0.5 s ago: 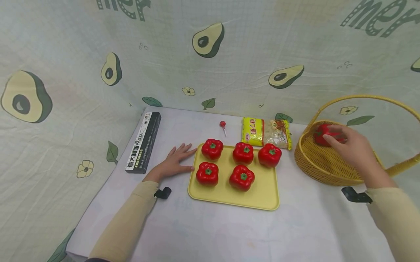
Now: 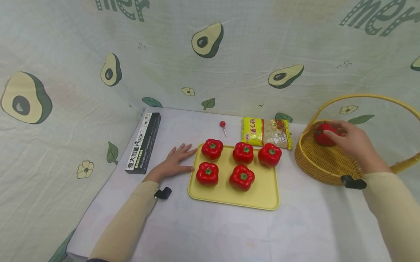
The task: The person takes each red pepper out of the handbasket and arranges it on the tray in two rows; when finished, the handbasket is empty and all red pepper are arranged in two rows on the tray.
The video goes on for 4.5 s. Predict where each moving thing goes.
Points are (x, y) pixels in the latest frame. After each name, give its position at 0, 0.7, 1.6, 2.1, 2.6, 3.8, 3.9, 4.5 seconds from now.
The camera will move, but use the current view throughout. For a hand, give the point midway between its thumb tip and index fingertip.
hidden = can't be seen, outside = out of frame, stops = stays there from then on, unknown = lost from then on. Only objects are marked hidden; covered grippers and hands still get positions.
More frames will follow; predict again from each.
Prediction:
red bell pepper: (327, 135) (328, 134) (325, 135) (325, 137) (325, 140) (334, 142) stops
right hand: (333, 128) (333, 128) (329, 132) (329, 132) (330, 132) (336, 136) stops

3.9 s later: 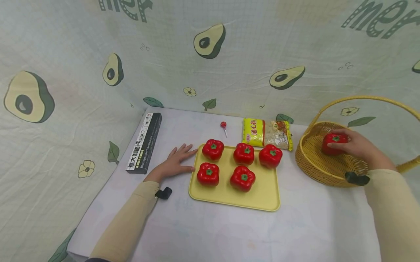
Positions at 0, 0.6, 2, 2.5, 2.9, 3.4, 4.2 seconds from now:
red bell pepper: (335, 143) (335, 144) (335, 145) (335, 147) (334, 149) (329, 152) (307, 167)
right hand: (337, 138) (338, 138) (336, 140) (335, 143) (334, 145) (328, 151) (304, 168)

